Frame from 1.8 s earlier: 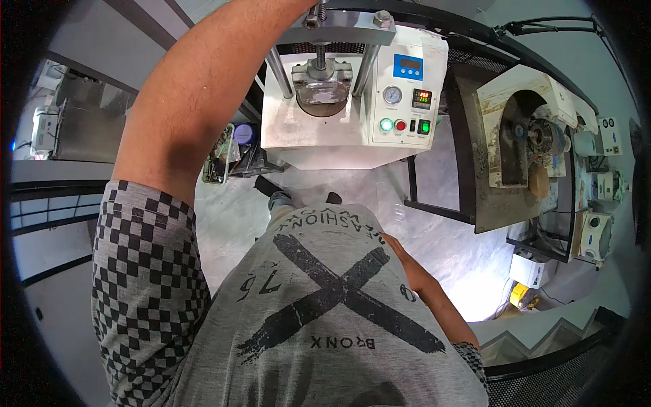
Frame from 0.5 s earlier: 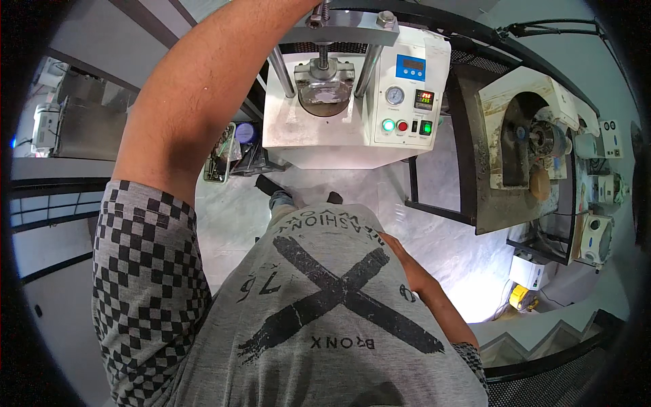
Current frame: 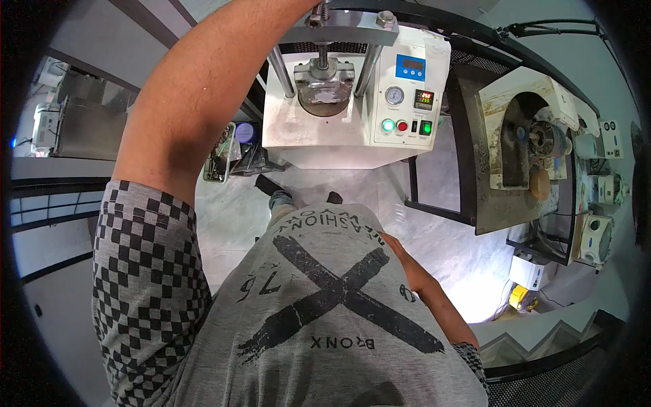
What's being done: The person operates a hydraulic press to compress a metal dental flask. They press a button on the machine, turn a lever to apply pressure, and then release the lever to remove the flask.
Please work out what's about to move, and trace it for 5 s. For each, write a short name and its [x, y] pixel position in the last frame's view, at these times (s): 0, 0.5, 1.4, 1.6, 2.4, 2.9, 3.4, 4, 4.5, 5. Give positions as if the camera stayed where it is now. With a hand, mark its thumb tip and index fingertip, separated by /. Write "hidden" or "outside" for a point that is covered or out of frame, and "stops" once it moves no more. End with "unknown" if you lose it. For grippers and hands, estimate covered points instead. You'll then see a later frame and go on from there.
steel press screw with lever handle: [319, 13] [320, 14] [320, 13] [320, 13] [320, 13] [320, 13] [319, 13] [323, 12] [333, 1] [345, 2]

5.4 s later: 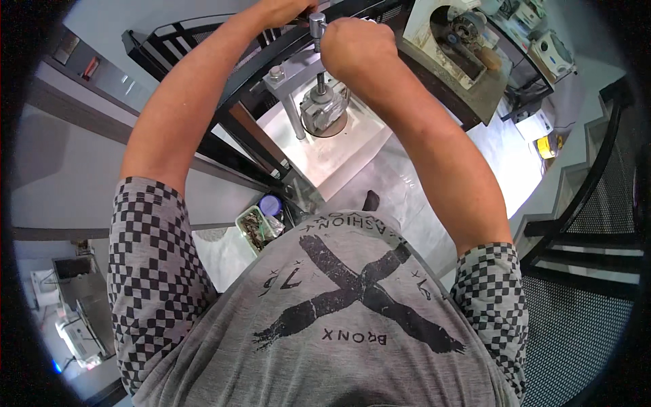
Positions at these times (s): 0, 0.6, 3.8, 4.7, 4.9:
steel press screw with lever handle: [317, 24] [321, 18] [309, 14] stops
thin dark-handled knife: hidden hidden [254, 188] [372, 101] [358, 92]
left hand: outside/[301, 16] outside [269, 198]/[268, 199] [332, 136]/[317, 106] [329, 123]/[300, 99]
right hand: [337, 52]/[336, 48] [335, 27]/[343, 31] unknown

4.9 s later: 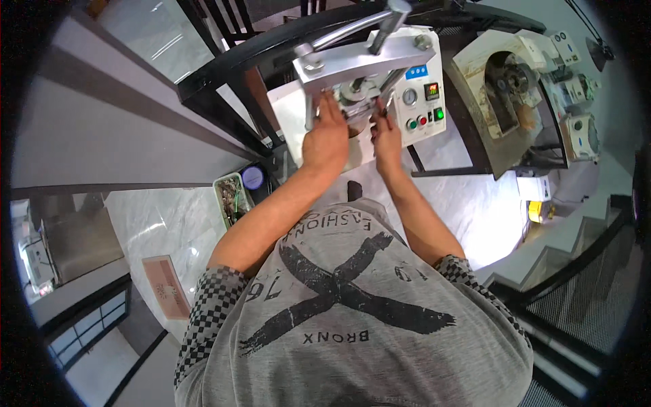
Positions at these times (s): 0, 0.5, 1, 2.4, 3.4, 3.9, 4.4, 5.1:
metal dental flask: [356, 102] [322, 120] [320, 127] [334, 112] [323, 119] [325, 115] [326, 116] [329, 120]
thin dark-handled knife: [387, 106] [359, 108] [362, 130] hidden [378, 118] [373, 110] [382, 99] [362, 104]
left hand: [345, 130]/[324, 94] [350, 131]/[319, 111] [344, 137]/[316, 124] [265, 88]/[270, 80] [273, 101]/[276, 95] [275, 145]/[277, 141] [344, 138]/[309, 108] [337, 130]/[313, 103]
right hand: [377, 116]/[376, 103] [361, 124]/[357, 94] [358, 138]/[357, 103] [331, 124]/[366, 101] [363, 110]/[368, 110] [360, 102]/[372, 104] [364, 95]/[367, 98] [354, 124]/[359, 89]

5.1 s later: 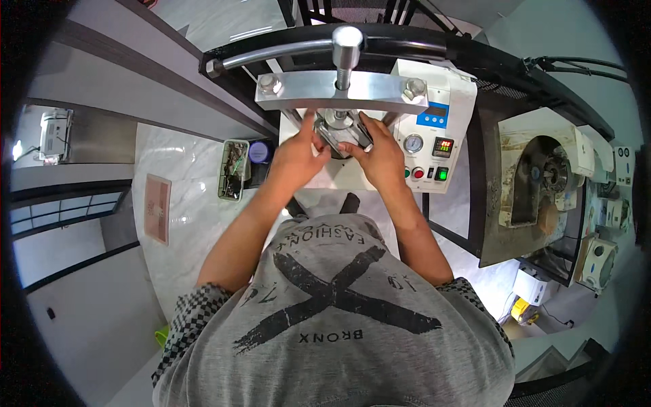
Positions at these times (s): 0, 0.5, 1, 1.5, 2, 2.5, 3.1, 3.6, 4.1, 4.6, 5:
metal dental flask: [341, 131] [345, 132] [342, 134] [338, 139] [338, 145] [339, 140] [343, 147] [317, 202] [298, 201] [298, 179] [315, 161]
thin dark-handled knife: [361, 130] [386, 145] [371, 139] [360, 155] [374, 156] hidden hidden [378, 218] [383, 214] [335, 195] [348, 174]
left hand: [323, 147]/[312, 111] [339, 166]/[309, 128] [321, 161]/[315, 139] [314, 161]/[306, 114] [316, 159]/[313, 128] [310, 155]/[311, 124] [317, 163]/[312, 135] [282, 226]/[274, 189] [268, 232]/[243, 193] [274, 191]/[271, 164] [289, 171]/[284, 142]
right hand: [343, 147]/[367, 115] [365, 145]/[377, 138] [353, 149]/[373, 130] [357, 164]/[365, 141] [366, 161]/[371, 135] [364, 153]/[366, 127] [364, 168]/[369, 135] [354, 219]/[350, 173] [338, 223]/[340, 169] [328, 201]/[326, 165] [333, 179]/[344, 149]

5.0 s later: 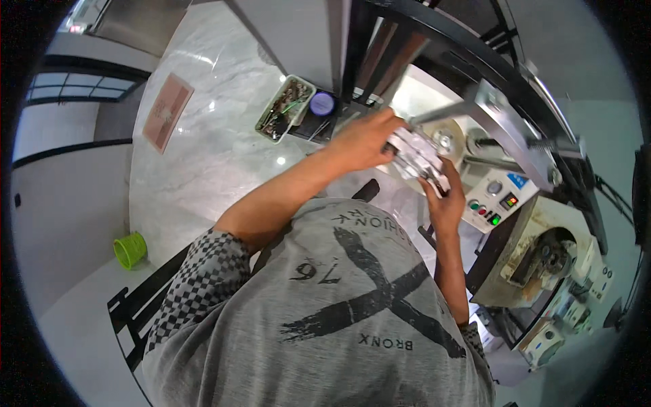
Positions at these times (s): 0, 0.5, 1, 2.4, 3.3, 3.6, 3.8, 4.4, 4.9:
thin dark-handled knife: [435, 183] [444, 194] [432, 187] [424, 171] stops
black cloth: hidden [282, 126] [291, 99] [379, 135] [401, 139] [390, 141] [389, 132] [386, 137] [381, 145]
left hand: [391, 153]/[403, 125] [283, 130]/[273, 130] [287, 105]/[284, 108] [369, 134]/[402, 116] [398, 123]/[412, 104] [382, 152]/[415, 120] [380, 146]/[414, 117] [371, 140]/[387, 116] [374, 156]/[383, 123]
right hand: [419, 181]/[443, 159] [432, 196]/[457, 177] [419, 190]/[447, 173] [411, 174]/[436, 152] [412, 173]/[437, 152] [411, 172]/[437, 151] [411, 172]/[437, 151] [413, 172]/[441, 150] [417, 174]/[442, 152]

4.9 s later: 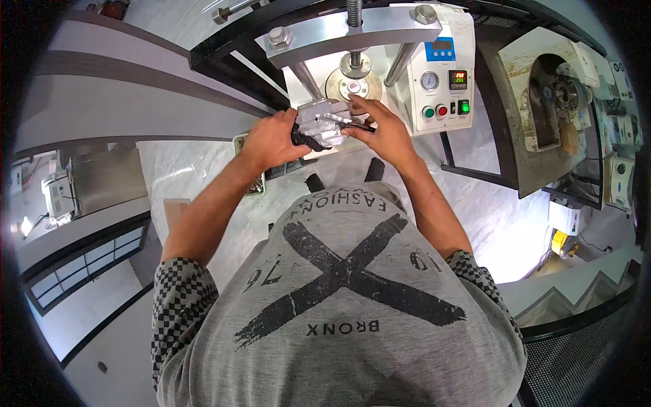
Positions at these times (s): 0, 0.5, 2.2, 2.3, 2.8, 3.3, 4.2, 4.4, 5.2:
metal dental flask: [323, 122] [322, 126] [325, 124] [326, 124] [338, 123] [334, 126] [328, 131] [331, 128] [316, 124]
thin dark-handled knife: [352, 124] [357, 119] [359, 117] [360, 117] [361, 118] [364, 122] [401, 137] stops
black cloth: [304, 138] [299, 148] [303, 145] [301, 144] [323, 124] [346, 122] [349, 124] [340, 119] [288, 137]
left hand: [305, 151]/[292, 122] [312, 166]/[290, 121] [297, 152]/[295, 120] [296, 153]/[296, 121] [306, 121]/[315, 101] [350, 135]/[345, 102] [345, 136]/[329, 116] [338, 132]/[323, 106] [302, 144]/[284, 126]
right hand: [346, 135]/[353, 98] [338, 133]/[347, 103] [340, 131]/[349, 105] [343, 134]/[349, 103] [348, 142]/[344, 105] [352, 140]/[344, 106] [388, 145]/[389, 130] [388, 144]/[388, 131] [387, 145]/[386, 136]

